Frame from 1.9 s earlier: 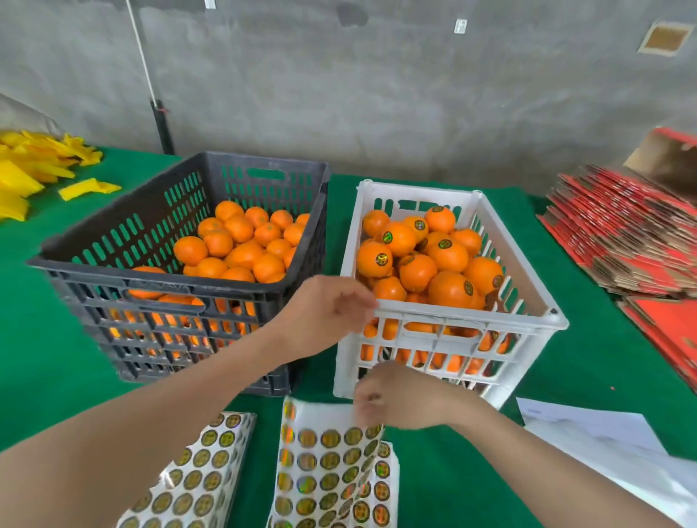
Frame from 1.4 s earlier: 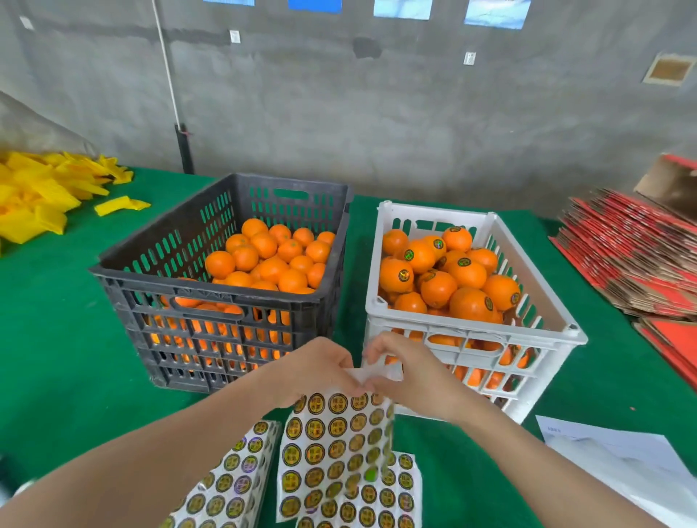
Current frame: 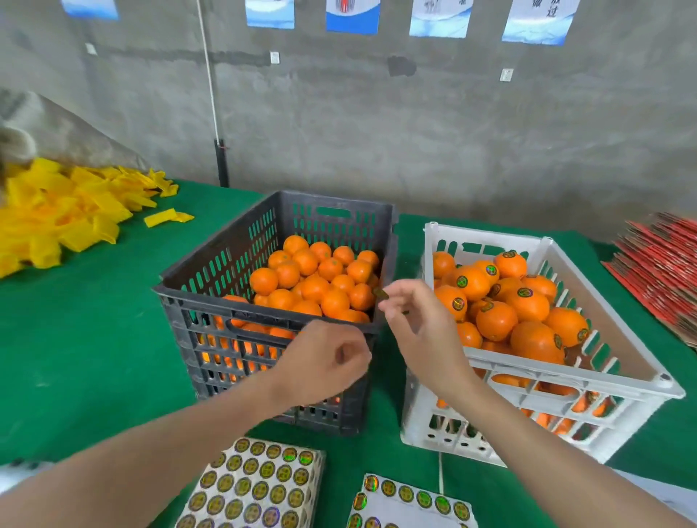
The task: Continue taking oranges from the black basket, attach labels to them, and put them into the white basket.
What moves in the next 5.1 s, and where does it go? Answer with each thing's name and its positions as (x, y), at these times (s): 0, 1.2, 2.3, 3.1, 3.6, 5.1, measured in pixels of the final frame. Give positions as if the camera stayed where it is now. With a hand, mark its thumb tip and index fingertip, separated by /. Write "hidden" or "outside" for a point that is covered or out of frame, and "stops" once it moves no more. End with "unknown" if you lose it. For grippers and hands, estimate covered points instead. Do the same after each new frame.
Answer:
sheet of round stickers: (412, 507) (412, 507) (412, 507) (412, 507) outside outside
orange: hidden (332, 258) (457, 260) stops
round gold sticker: (381, 294) (354, 264) (485, 246) hidden hidden hidden
left hand: (362, 352)/(361, 366) (332, 252)/(344, 226) (451, 287)/(462, 289) (457, 303)/(458, 296) (437, 364)/(457, 362) (405, 464)/(407, 467)
right hand: (386, 305)/(384, 292) (353, 256)/(350, 261) (458, 274)/(475, 227) (469, 238)/(471, 226) (423, 515)/(441, 490) (407, 479)/(418, 491)

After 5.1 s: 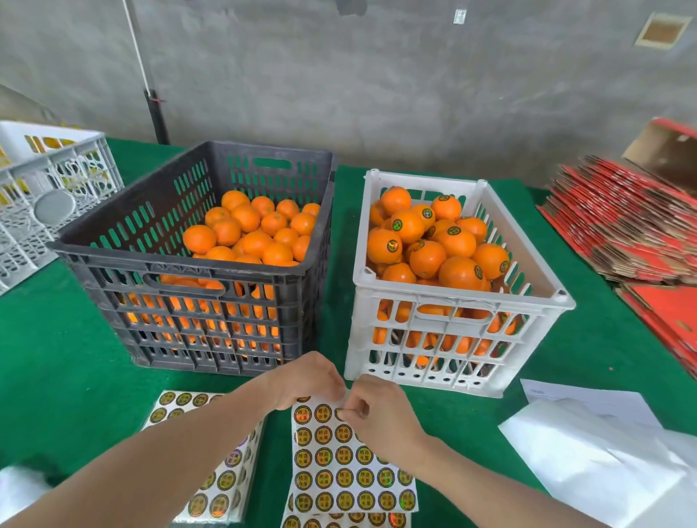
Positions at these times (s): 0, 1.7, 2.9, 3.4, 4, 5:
sheet of round stickers: (351, 457) hidden hidden hidden hidden (348, 473)
orange: hidden (256, 242) (362, 230) (391, 243) (434, 195) (410, 197)
round gold sticker: (342, 414) (291, 187) (382, 233) (407, 245) (444, 191) hidden
left hand: (341, 396)/(344, 398) (247, 251)/(267, 220) (367, 224)/(373, 194) (402, 230)/(405, 210) (401, 246)/(404, 222) (402, 240)/(409, 233)
right hand: (341, 408)/(350, 416) (292, 206)/(289, 188) (382, 230)/(387, 236) (403, 241)/(415, 222) (427, 201)/(441, 168) (368, 378)/(374, 387)

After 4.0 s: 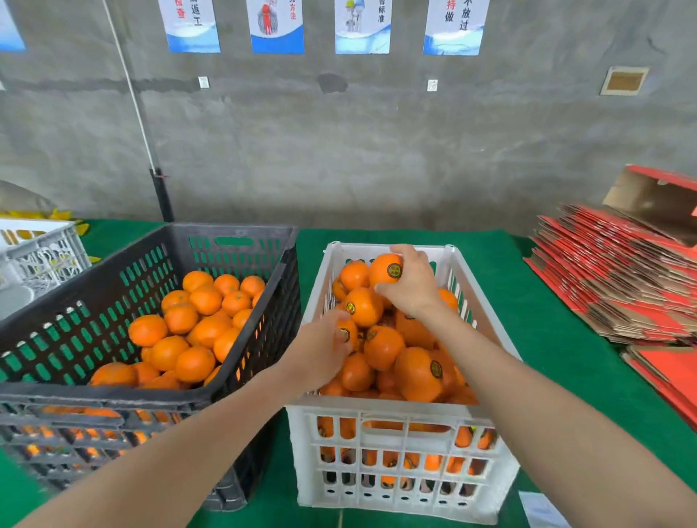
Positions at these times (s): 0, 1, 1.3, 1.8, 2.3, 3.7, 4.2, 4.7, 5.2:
orange: (388, 272) (373, 269) stops
orange: hidden hidden hidden hidden hidden hidden hidden (155, 337) (153, 303)
round gold sticker: hidden hidden hidden hidden hidden (152, 312) (176, 296) (195, 285) (170, 300)
left hand: (346, 339)/(349, 310) (337, 339)/(347, 328) (304, 467)/(319, 460) outside/(269, 510) outside (126, 332)/(129, 348) unknown
right hand: (376, 283)/(390, 245) outside outside outside (313, 527)/outside (181, 319)/(168, 302) (195, 326)/(185, 281) (209, 307)/(198, 281) (179, 298)/(171, 297)

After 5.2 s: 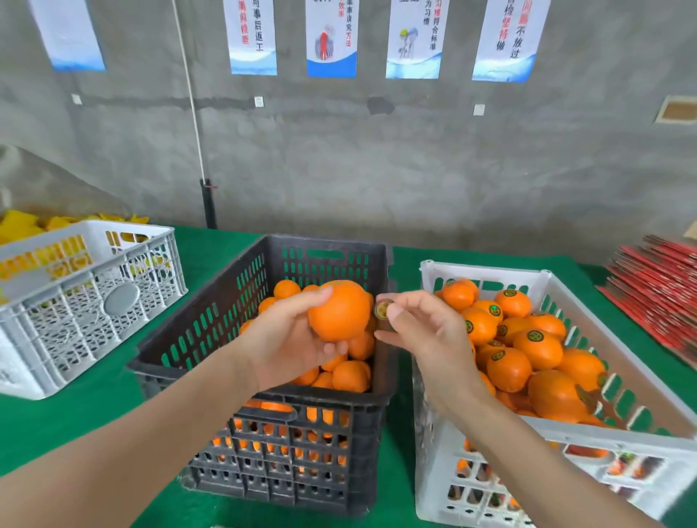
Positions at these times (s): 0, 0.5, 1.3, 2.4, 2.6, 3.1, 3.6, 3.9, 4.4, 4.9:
orange: (339, 310) (392, 337) (497, 342) (572, 329) stops
round gold sticker: (382, 309) (411, 342) (522, 351) (581, 336) stops
left hand: (343, 294)/(354, 298) (407, 314)/(410, 317) (482, 307)/(490, 334) (502, 377)/(510, 368) (502, 437)/(512, 425) (417, 526)/(419, 510) outside outside outside (316, 351)/(326, 356)
right hand: (384, 308)/(378, 306) (412, 332)/(417, 342) (490, 359)/(509, 305) (555, 392)/(555, 411) outside outside outside outside outside (370, 342)/(357, 315)

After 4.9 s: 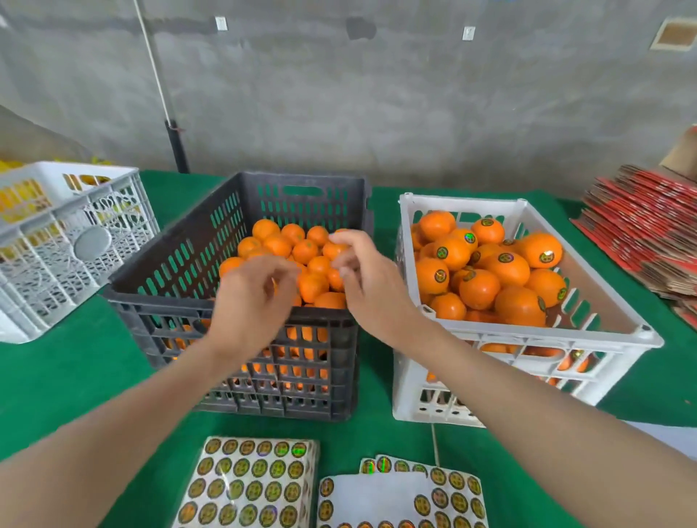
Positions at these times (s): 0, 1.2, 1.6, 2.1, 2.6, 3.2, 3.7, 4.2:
orange: hidden (292, 251) (316, 240) (364, 253) (392, 266) (466, 277) (511, 213) (514, 220)
round gold sticker: hidden hidden (342, 215) (414, 255) (434, 268) (517, 279) (526, 205) (532, 210)
left hand: (290, 270)/(301, 276) (291, 266)/(307, 227) (303, 187)/(336, 248) (373, 227)/(380, 237) (416, 243)/(428, 247) (502, 245)/(493, 268) (478, 287)/(471, 277) (478, 287)/(466, 286)
right hand: (343, 260)/(329, 234) (339, 251)/(332, 216) (341, 233)/(341, 215) (407, 250)/(407, 253) (422, 261)/(424, 263) (463, 299)/(500, 243) (505, 221)/(531, 194) (513, 238)/(547, 207)

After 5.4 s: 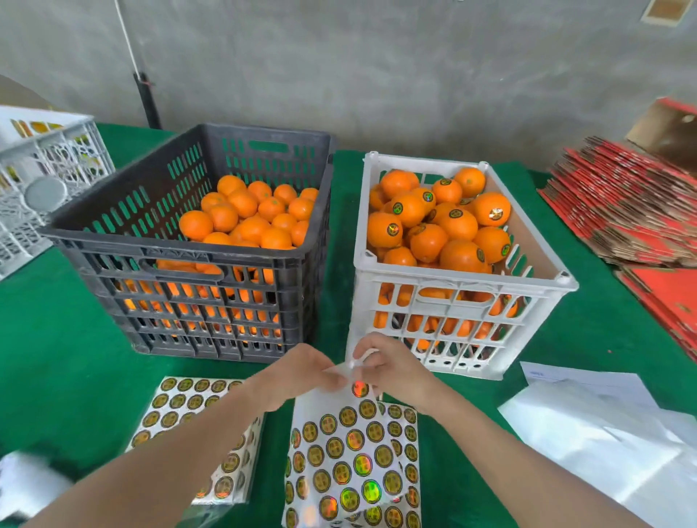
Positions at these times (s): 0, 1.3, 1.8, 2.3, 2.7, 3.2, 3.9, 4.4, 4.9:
sheet of round stickers: (346, 449) (320, 408) stops
orange: hidden hidden hidden (241, 215) (252, 172) (270, 174) (312, 189) (412, 203) (404, 252)
round gold sticker: (360, 389) hidden hidden (266, 169) (263, 170) (290, 174) (326, 196) hidden hidden
left hand: (341, 384)/(337, 391) (225, 208)/(229, 216) unknown
right hand: (355, 372)/(353, 364) (266, 198)/(253, 171) (241, 218)/(212, 170) (264, 179)/(261, 167) (263, 168)/(261, 168) (287, 170)/(286, 170) (317, 187)/(327, 177) (393, 214)/(410, 179) (388, 248)/(392, 236)

